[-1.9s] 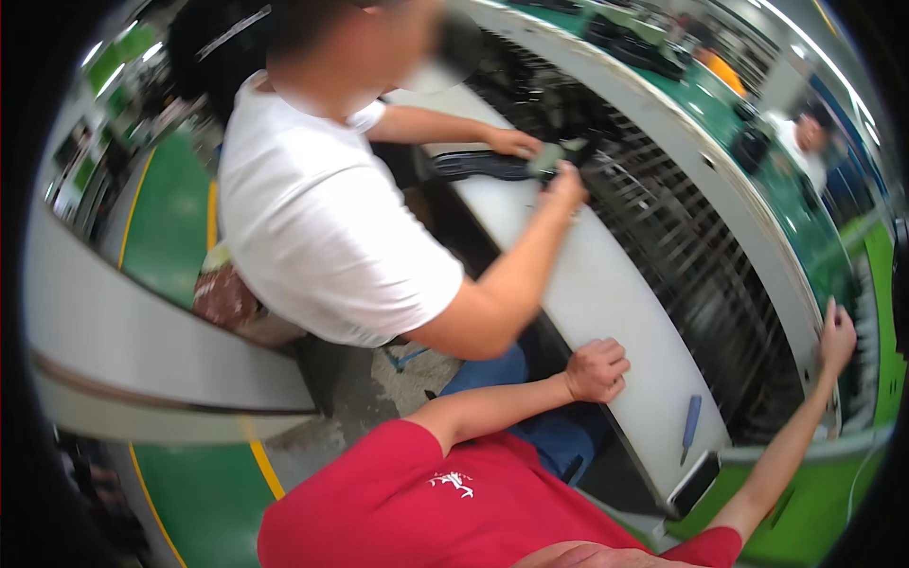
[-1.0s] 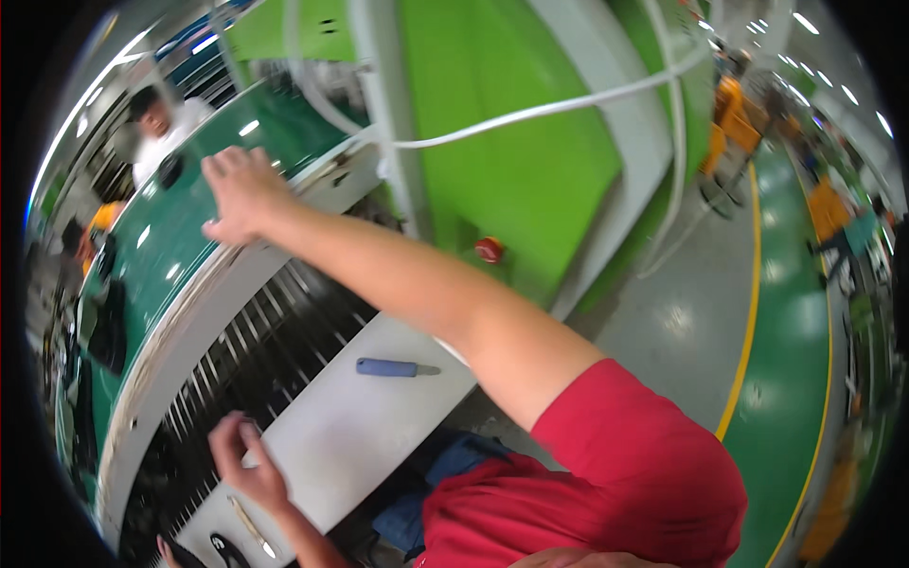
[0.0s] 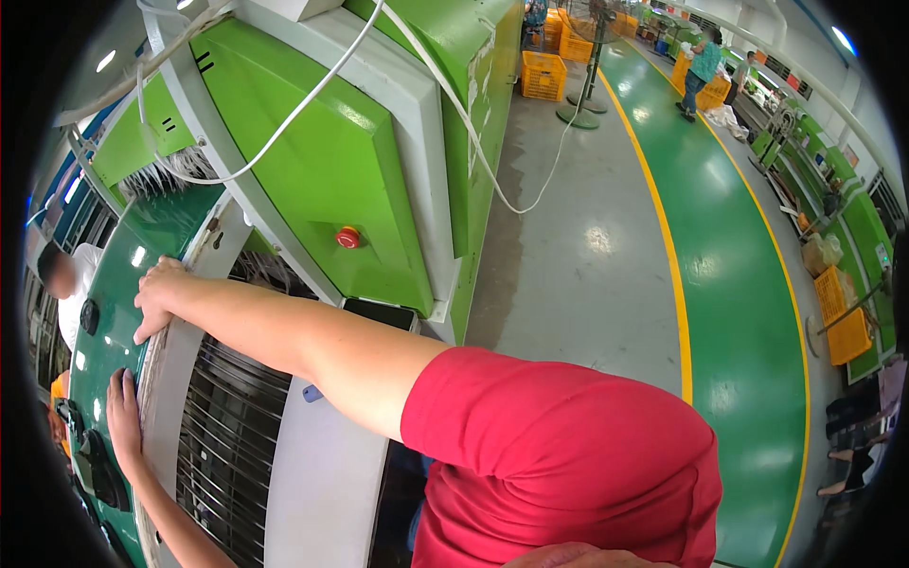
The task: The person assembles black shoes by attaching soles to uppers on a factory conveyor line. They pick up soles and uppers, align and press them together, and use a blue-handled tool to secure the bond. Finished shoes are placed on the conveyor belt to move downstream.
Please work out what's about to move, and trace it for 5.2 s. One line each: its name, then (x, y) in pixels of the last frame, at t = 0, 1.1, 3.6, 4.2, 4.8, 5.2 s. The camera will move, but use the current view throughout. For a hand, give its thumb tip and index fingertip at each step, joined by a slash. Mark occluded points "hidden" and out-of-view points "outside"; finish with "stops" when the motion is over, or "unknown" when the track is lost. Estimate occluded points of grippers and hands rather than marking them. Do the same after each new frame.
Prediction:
right hand: (141, 349)/(142, 305) (143, 348)/(146, 299) (156, 325)/(156, 293) (156, 325)/(158, 295) (147, 316)/(149, 287) (147, 302)/(151, 273)

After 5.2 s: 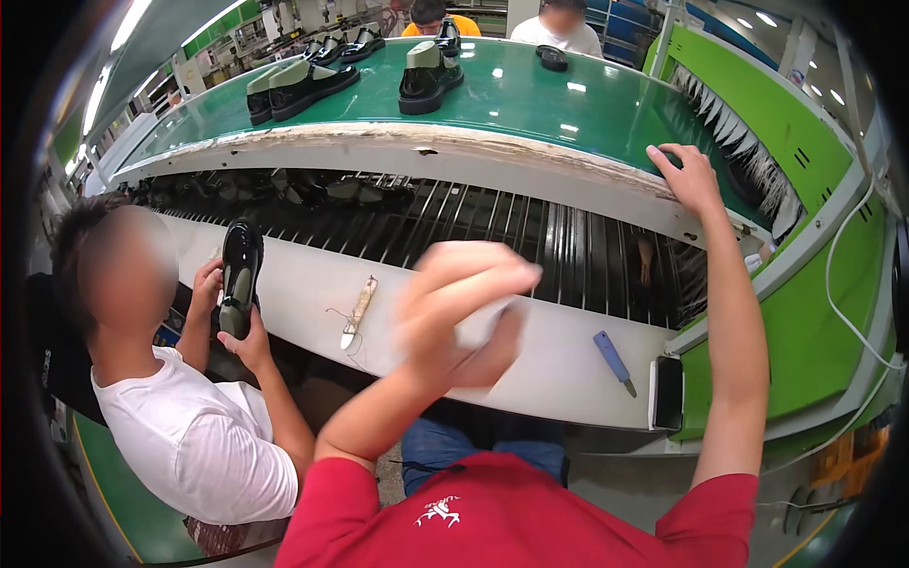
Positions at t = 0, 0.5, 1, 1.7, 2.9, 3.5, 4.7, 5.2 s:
black rubber sole: (744, 185) (705, 155) (636, 113) (527, 338) (529, 341) (526, 368) (519, 363) (517, 367)
black buckle shoe on green last: hidden hidden (426, 200) (426, 200) (426, 200) hidden (542, 44) (467, 61)
left hand: (512, 295)/(519, 271) (513, 341)/(506, 320) (497, 323)/(492, 307) (523, 346)/(505, 316) (523, 276)/(524, 274) (382, 226)/(386, 194) (525, 26)/outside (475, 26)/(450, 13)
right hand: (652, 154)/(666, 150) (741, 178)/(763, 185) (695, 152)/(709, 115) (539, 346)/(547, 318) (557, 283)/(553, 275) (537, 314)/(538, 312) (529, 308)/(531, 306) (529, 314)/(531, 310)

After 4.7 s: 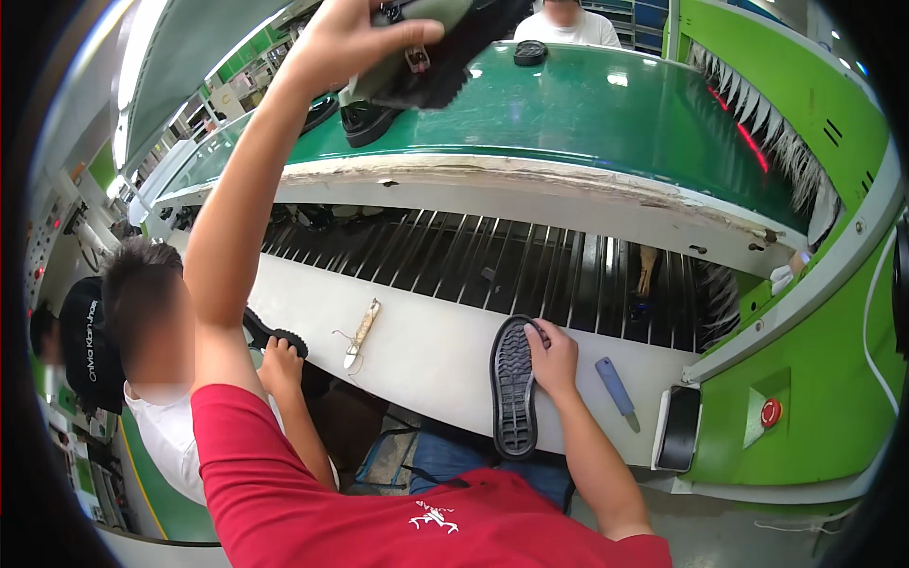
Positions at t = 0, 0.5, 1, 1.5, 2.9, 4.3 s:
black rubber sole: (514, 386) (511, 390) (511, 386) (501, 363) (515, 368) (498, 405)
black buckle shoe on green last: (433, 50) (420, 74) (408, 99) (408, 99) (408, 99) hidden
left hand: (423, 33)/outside (427, 33)/(401, 25) (508, 304)/(500, 283) (490, 345)/(490, 322) (513, 305)/(509, 302) (502, 443)/(497, 431)
right hand: (524, 328)/(528, 325) (524, 335)/(528, 329) (532, 328)/(535, 317) (514, 340)/(526, 320) (671, 277)/(698, 262) (559, 415)/(600, 364)

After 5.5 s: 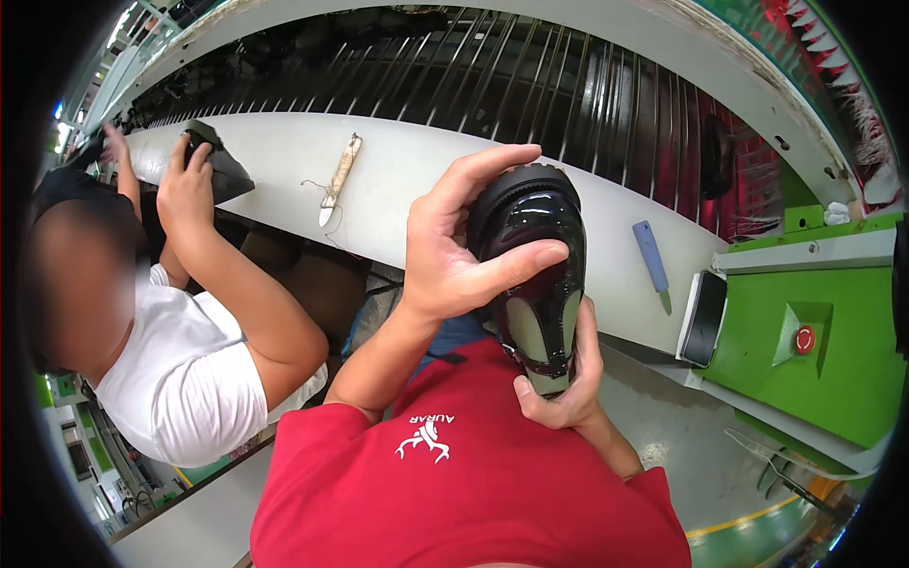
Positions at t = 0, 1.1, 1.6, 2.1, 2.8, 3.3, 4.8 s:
black rubber sole: (520, 185) (522, 184) (525, 170) (572, 184) (554, 184) (486, 208) (567, 253)
glossy black shoe upper on green last: (534, 277) (533, 279) (545, 269) (616, 237) (604, 232) (474, 286) (549, 310)
left hand: (562, 254)/(526, 147) (559, 238)/(530, 150) (564, 219)/(544, 132) (549, 243)/(545, 190) (529, 228)/(528, 198) (412, 223)/(414, 169) (426, 197)/(474, 199)
right hand: (523, 381)/(565, 282) (522, 374)/(562, 275) (535, 368)/(571, 264) (624, 333)/(628, 244) (614, 318)/(620, 225) (466, 364)/(516, 284) (617, 329)/(647, 303)

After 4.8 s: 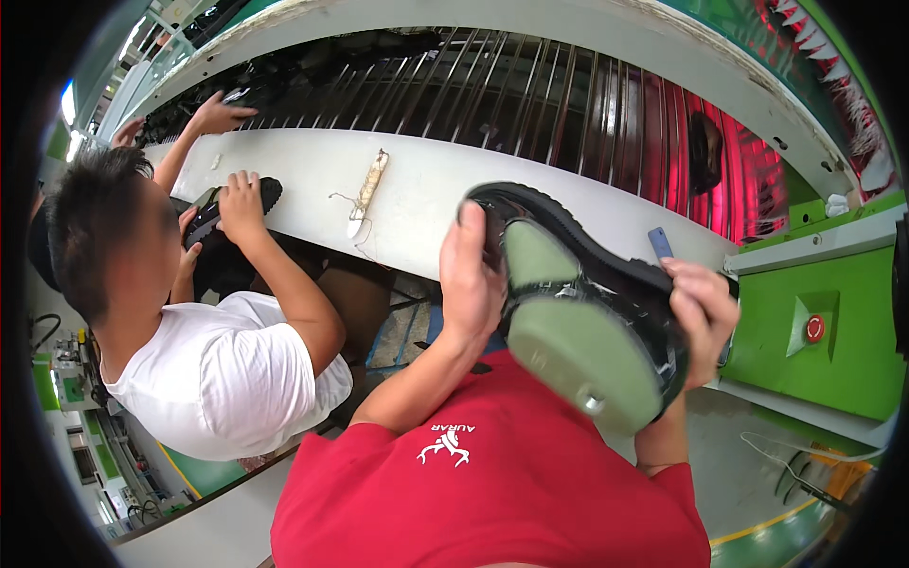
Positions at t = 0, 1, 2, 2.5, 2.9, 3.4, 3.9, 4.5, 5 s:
black rubber sole: (596, 253) (587, 203) (636, 193) (677, 213) (681, 224) (670, 241) (679, 232) (679, 234) (653, 239)
glossy black shoe upper on green last: (582, 305) (530, 216) (578, 200) (612, 221) (616, 229) (619, 233) (621, 238) (626, 236) (597, 259)
black buckle shoe on green last: (389, 45) (389, 45) (389, 45) (408, 86) (418, 107) (585, 46) outside outside hidden
left hand: (464, 205)/(507, 208) (550, 239)/(525, 173) (548, 128)/(568, 127) (358, 71)/(370, 55) (391, 104)/(411, 87) outside unknown
right hand: (645, 318)/(671, 292) (617, 159)/(553, 159) (604, 192)/(622, 145) (671, 234)/(657, 186) (680, 236)/(665, 193) (685, 231)/(679, 197) (674, 246)/(660, 200) (683, 248)/(658, 210) (637, 249)/(645, 191)

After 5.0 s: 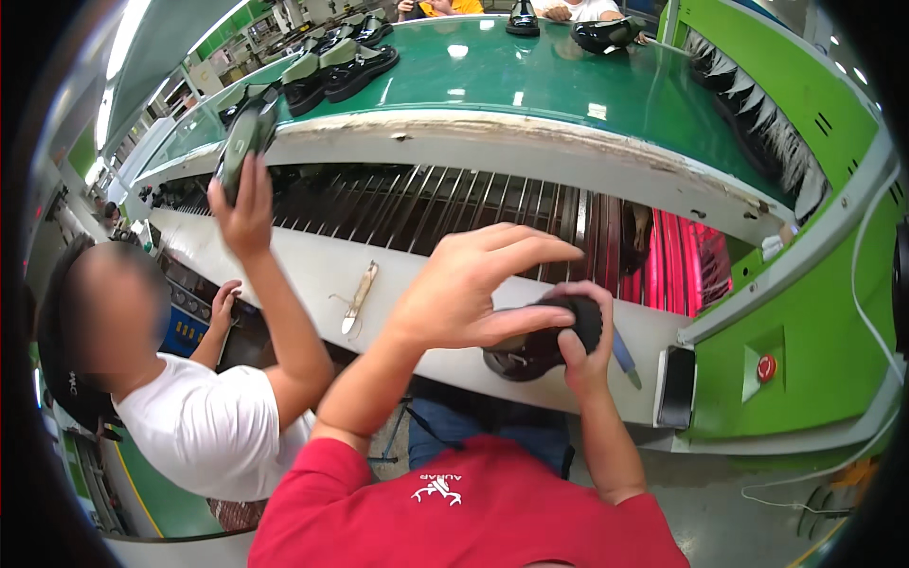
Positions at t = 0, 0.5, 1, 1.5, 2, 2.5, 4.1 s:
black rubber sole: (575, 327) (547, 330) (523, 320) (522, 333) (450, 366) (501, 376) (527, 369)
glossy black shoe upper on green last: (528, 348) (506, 337) (482, 331) (484, 332) (412, 350) (492, 354) (515, 350)
left hand: (559, 321)/(569, 255) (516, 367)/(509, 301) (500, 351)/(486, 297) (505, 362)/(494, 300) (444, 400)/(398, 307) (477, 404)/(471, 337) (506, 378)/(521, 327)
right hand: (557, 336)/(570, 288) (577, 307)/(525, 285) (547, 290)/(507, 280) (536, 314)/(524, 291) (468, 385)/(473, 321) (529, 377)/(533, 353) (529, 385)/(535, 343)

